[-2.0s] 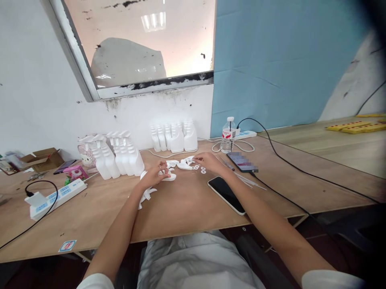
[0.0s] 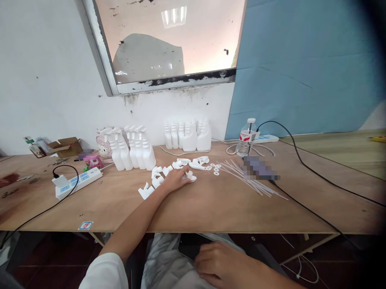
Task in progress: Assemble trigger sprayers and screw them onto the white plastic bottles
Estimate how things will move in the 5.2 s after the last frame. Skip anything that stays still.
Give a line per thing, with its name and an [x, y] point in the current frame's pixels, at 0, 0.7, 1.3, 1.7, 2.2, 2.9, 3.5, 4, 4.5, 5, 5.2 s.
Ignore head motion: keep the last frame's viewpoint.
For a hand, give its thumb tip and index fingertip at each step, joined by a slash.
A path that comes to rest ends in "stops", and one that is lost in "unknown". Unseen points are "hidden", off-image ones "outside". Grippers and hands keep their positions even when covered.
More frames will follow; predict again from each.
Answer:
thin white dip tube: hidden hidden hidden hidden hidden [217, 148] [201, 154] [200, 153] [197, 155] [191, 155] [190, 156]
left hand: [192, 182]/[189, 172] [192, 180]/[189, 176] [192, 178]/[188, 175] [192, 181]/[191, 174] [193, 180]/[191, 175] [196, 182]/[194, 176] [197, 183]/[196, 177] [197, 183]/[197, 177] [195, 180]/[195, 175] [196, 183]/[194, 177] [195, 178]/[191, 164]
right hand: [201, 263]/[199, 269] [192, 177]/[188, 177] [194, 179]/[186, 173] [204, 169]/[199, 166] [224, 166]/[224, 162] [210, 156]/[208, 158] [197, 163]/[196, 168] [196, 164]/[197, 169] [190, 170]/[193, 174] [189, 172]/[192, 175] [201, 167]/[194, 161]

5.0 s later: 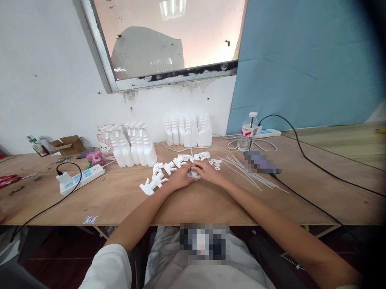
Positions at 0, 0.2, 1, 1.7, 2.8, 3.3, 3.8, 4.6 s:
white trigger sprayer head: [193, 173] [195, 169] [232, 145] [304, 141] [194, 133] [193, 133] stops
white plastic bottle: [191, 136] [191, 136] [192, 135] [189, 138] [196, 166] stops
thin white dip tube: [192, 151] [191, 152] [214, 146] [252, 136] hidden hidden hidden hidden
left hand: [197, 179]/[195, 173] [196, 173]/[192, 159] [196, 132]/[187, 122] [185, 141]/[186, 136] [182, 141]/[186, 150] [193, 129]/[192, 129] [192, 131]/[188, 132] [191, 132]/[189, 129]
right hand: [191, 168]/[193, 171] [202, 162]/[195, 156] [226, 149]/[229, 139] [276, 142]/[277, 132] [193, 140]/[190, 142] [194, 141]/[193, 133] [191, 141]/[192, 134] [189, 142]/[191, 137]

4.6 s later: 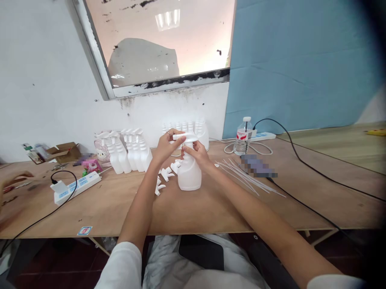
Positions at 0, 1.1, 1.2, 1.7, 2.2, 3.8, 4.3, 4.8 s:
white trigger sprayer head: [186, 139] [191, 140] [190, 140] [141, 131] [146, 133] stops
white plastic bottle: [189, 173] [193, 175] [192, 174] [149, 154] [151, 157] [154, 157] stops
white trigger sprayer head: hidden hidden hidden [154, 178] [154, 178] [164, 174] [166, 171] [188, 184]
small white ring gasket: hidden hidden hidden hidden hidden hidden [206, 168] [190, 173]
left hand: [185, 139]/[183, 135] [188, 179]/[187, 167] [187, 177]/[185, 166] [155, 158]/[148, 155] [156, 160]/[149, 158] [166, 180]/[163, 173] [168, 171]/[168, 170] [185, 189]/[184, 183]
right hand: [183, 148]/[186, 144] [186, 155]/[182, 150] [186, 155]/[183, 148] [202, 156]/[204, 144] [198, 166]/[196, 153] [208, 172]/[207, 169] [203, 170]/[203, 168] [193, 171]/[192, 173]

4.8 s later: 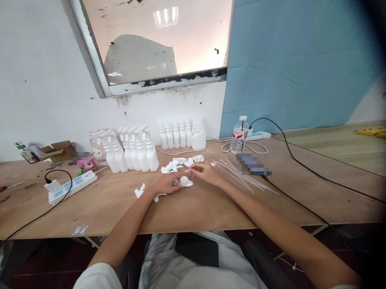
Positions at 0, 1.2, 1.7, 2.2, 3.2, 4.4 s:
white trigger sprayer head: [185, 182] [182, 182] [183, 182] [184, 179] [181, 156] [179, 155]
thin white dip tube: hidden hidden hidden hidden [212, 150] [186, 134]
small white ring gasket: [188, 171] [184, 178] [184, 177] hidden hidden hidden
left hand: [182, 187]/[182, 182] [182, 187]/[183, 181] [182, 186]/[183, 181] [184, 184]/[185, 177] [183, 171]/[184, 165] [181, 170]/[183, 165]
right hand: [190, 170]/[189, 172] [188, 182]/[183, 178] [187, 181]/[185, 182] [188, 180]/[181, 174] [211, 151]/[212, 153] [185, 139]/[182, 140]

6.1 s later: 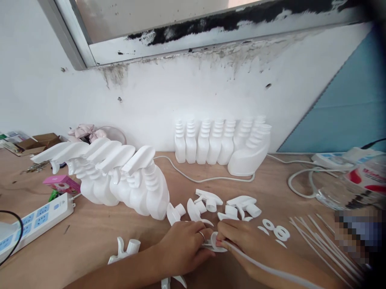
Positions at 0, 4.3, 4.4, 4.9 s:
white trigger sprayer head: [215, 243] [300, 231] [298, 231] [270, 224]
white plastic bottle: [249, 155] [245, 258] [244, 259] [235, 257]
left hand: [216, 256]/[215, 239] [227, 264]/[242, 230] [227, 259]/[242, 224] [258, 234]/[268, 205]
right hand: [223, 237]/[222, 249] [278, 238]/[251, 240] [278, 238]/[251, 240] [265, 242]/[236, 232]

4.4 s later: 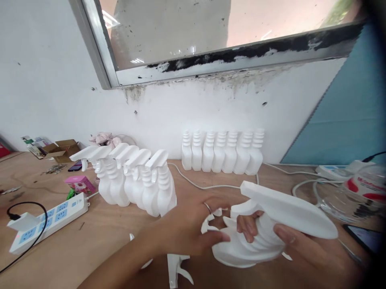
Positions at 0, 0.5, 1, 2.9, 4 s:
white trigger sprayer head: [283, 213] [259, 203] [260, 208] [279, 232] [274, 180]
white plastic bottle: [246, 245] [238, 240] [246, 242] [243, 259] [283, 256]
left hand: [231, 240]/[242, 211] [249, 205]/[255, 186] [248, 215]/[264, 197] [214, 211]/[219, 171] [216, 276]/[219, 239]
right hand: [269, 218]/[250, 224] [257, 218]/[237, 218] [258, 228]/[234, 200] [257, 263]/[239, 233] [260, 209]/[261, 197]

